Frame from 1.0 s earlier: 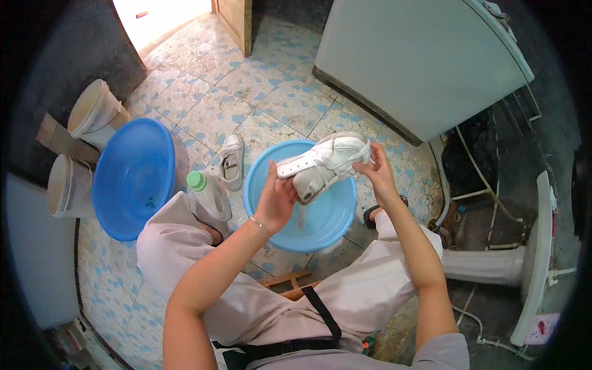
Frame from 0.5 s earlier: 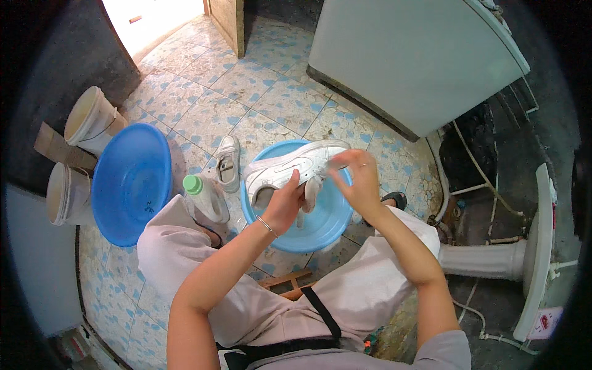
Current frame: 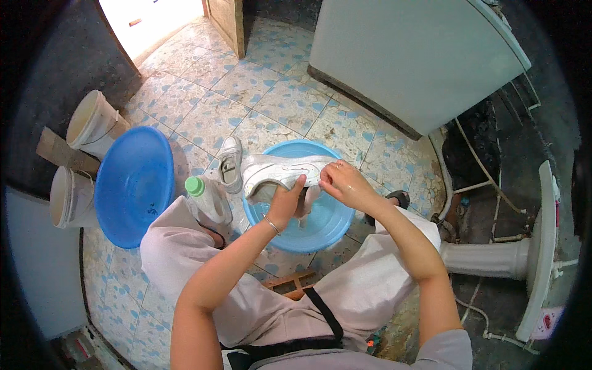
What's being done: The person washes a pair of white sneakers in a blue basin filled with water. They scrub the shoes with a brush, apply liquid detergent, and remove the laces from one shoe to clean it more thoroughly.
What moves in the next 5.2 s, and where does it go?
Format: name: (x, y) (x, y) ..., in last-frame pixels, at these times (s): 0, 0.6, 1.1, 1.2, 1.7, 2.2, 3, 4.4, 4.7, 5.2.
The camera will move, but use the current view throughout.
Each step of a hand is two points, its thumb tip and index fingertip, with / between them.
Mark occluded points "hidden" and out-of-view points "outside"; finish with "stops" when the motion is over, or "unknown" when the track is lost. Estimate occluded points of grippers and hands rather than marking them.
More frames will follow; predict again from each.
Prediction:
white sneaker: (285, 176) (273, 182) (283, 181) (292, 177) (282, 182) (276, 178) (280, 183) (286, 180) (284, 178) (295, 143)
white shoelace: (316, 179) (304, 188) (314, 180) (326, 164) (310, 185) (311, 179) (309, 182) (338, 156) (358, 166) (316, 177)
left hand: (303, 176)/(303, 179) (281, 180)/(287, 186) (297, 178)/(297, 180) (295, 175)/(296, 177) (297, 176)/(302, 177) (292, 176)/(297, 175) (287, 181)/(290, 179) (296, 181)/(298, 180) (288, 180)/(290, 177) (262, 152)/(289, 146)
right hand: (324, 183)/(329, 178) (309, 191)/(317, 184) (325, 171)/(332, 174) (341, 159)/(346, 163) (318, 181)/(323, 176) (324, 176)/(324, 166) (341, 164)/(343, 153) (362, 138)/(367, 134) (384, 132)/(386, 133) (317, 236)/(315, 238)

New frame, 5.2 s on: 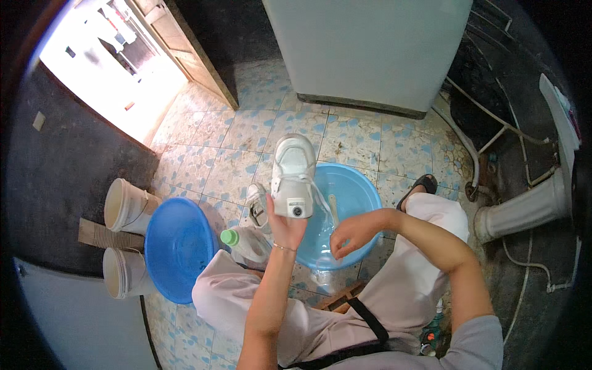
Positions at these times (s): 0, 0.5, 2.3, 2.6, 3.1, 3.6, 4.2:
white sneaker: (293, 176) (306, 184) (315, 199) (319, 202) (304, 206) (310, 204) (321, 213)
white shoelace: (322, 199) (323, 232) (315, 199) (315, 201) (339, 191) (352, 171) (378, 152)
left hand: (268, 194)/(289, 180) (281, 194)/(306, 183) (300, 199)/(320, 190) (299, 198)/(318, 186) (284, 202)/(300, 189) (289, 204)/(304, 192) (300, 213)/(314, 203)
right hand: (336, 251)/(336, 253) (318, 206)/(314, 195) (314, 205)/(322, 204) (319, 197)/(321, 201) (373, 162)/(378, 166) (404, 112)/(418, 120) (434, 51)/(449, 59)

